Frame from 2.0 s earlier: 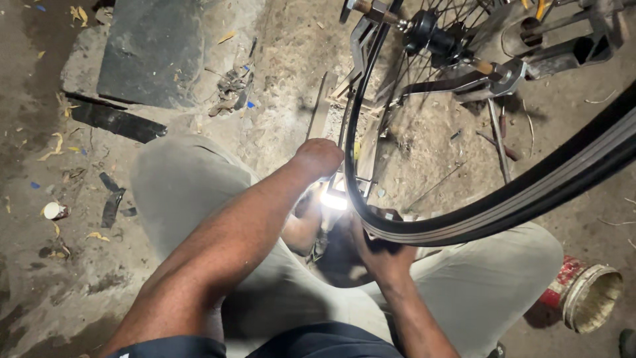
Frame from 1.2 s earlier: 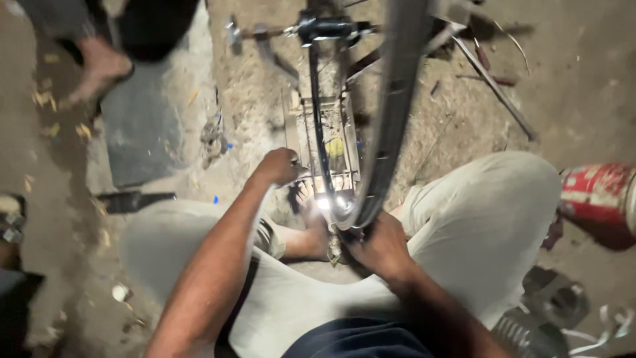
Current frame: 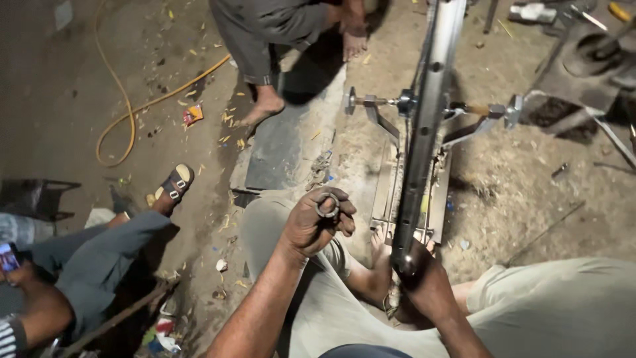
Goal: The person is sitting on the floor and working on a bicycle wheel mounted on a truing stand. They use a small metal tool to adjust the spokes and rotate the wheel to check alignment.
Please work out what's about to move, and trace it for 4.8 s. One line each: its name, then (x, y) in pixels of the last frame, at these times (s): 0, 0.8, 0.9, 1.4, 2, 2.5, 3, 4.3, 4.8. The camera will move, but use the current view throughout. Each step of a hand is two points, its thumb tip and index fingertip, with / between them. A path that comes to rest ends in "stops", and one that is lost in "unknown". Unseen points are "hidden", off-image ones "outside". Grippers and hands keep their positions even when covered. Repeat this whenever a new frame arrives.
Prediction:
black spoked bicycle wheel: (422, 107) (416, 100) (411, 100) (414, 104) (417, 111) (415, 110) stops
ring-shaped metal spoke wrench: (327, 206) (319, 201) (318, 201) (344, 213) (384, 226) (378, 230) (379, 227) (379, 218) (376, 216)
left hand: (326, 200)/(341, 197) (305, 204)/(310, 201) (303, 206)/(309, 203) (337, 211)/(345, 205) (380, 219)/(388, 214) (383, 233)/(381, 225) (392, 234)/(375, 223) (378, 211)/(383, 205) (379, 219)/(382, 205)
right hand: (401, 271)/(401, 244) (399, 274)/(404, 251) (398, 270)/(403, 247) (390, 272)/(396, 245) (386, 266)/(391, 241) (383, 269)/(388, 259) (384, 270)/(389, 258) (385, 269)/(389, 262) (387, 274)/(390, 266)

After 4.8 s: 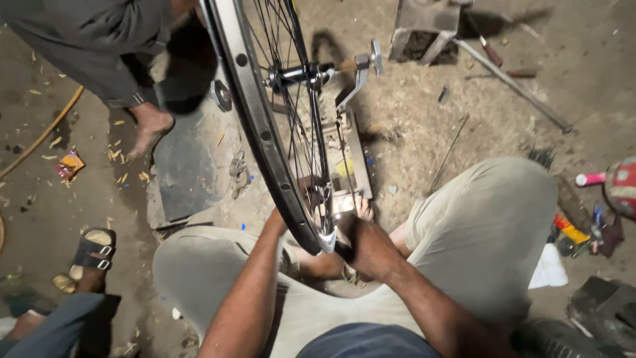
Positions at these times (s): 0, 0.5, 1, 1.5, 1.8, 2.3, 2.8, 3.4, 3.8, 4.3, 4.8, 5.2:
black spoked bicycle wheel: (290, 77) (291, 75) (349, 56) (324, 49) (315, 34) (300, 81) (295, 67) (281, 70) stops
ring-shaped metal spoke wrench: (316, 191) (317, 188) (336, 181) (353, 174) (335, 174) (300, 154) (285, 151) hidden hidden hidden (296, 154) (310, 156)
left hand: (320, 193)/(319, 179) (327, 196)/(328, 187) (363, 192)/(353, 183) (352, 179)/(347, 170) (343, 186)/(344, 175) (308, 163)/(306, 161) (288, 154)/(287, 157) (204, 201)/(223, 208) unknown
right hand: (338, 244)/(339, 234) (342, 247)/(331, 227) (343, 212)/(340, 195) (347, 192)/(348, 177) (366, 191)/(370, 178) (377, 129)/(386, 120) (341, 187)/(340, 156) (369, 216)/(378, 198) (371, 221)/(369, 200) (371, 222)/(369, 205) (365, 215)/(368, 207) (365, 210)/(362, 197)

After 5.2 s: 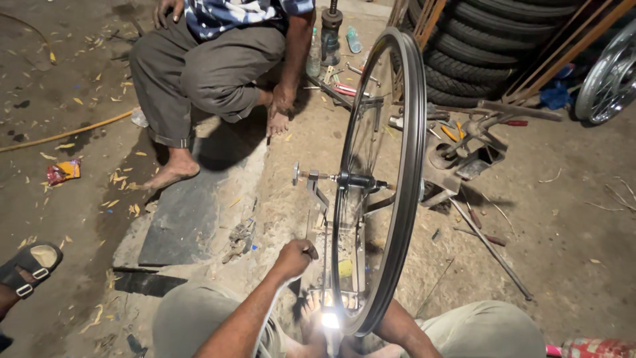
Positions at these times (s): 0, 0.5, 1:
ring-shaped metal spoke wrench: (308, 251) (312, 259) (306, 266)
left hand: (306, 255)/(314, 256) (306, 267)/(313, 264) (299, 277)/(306, 270)

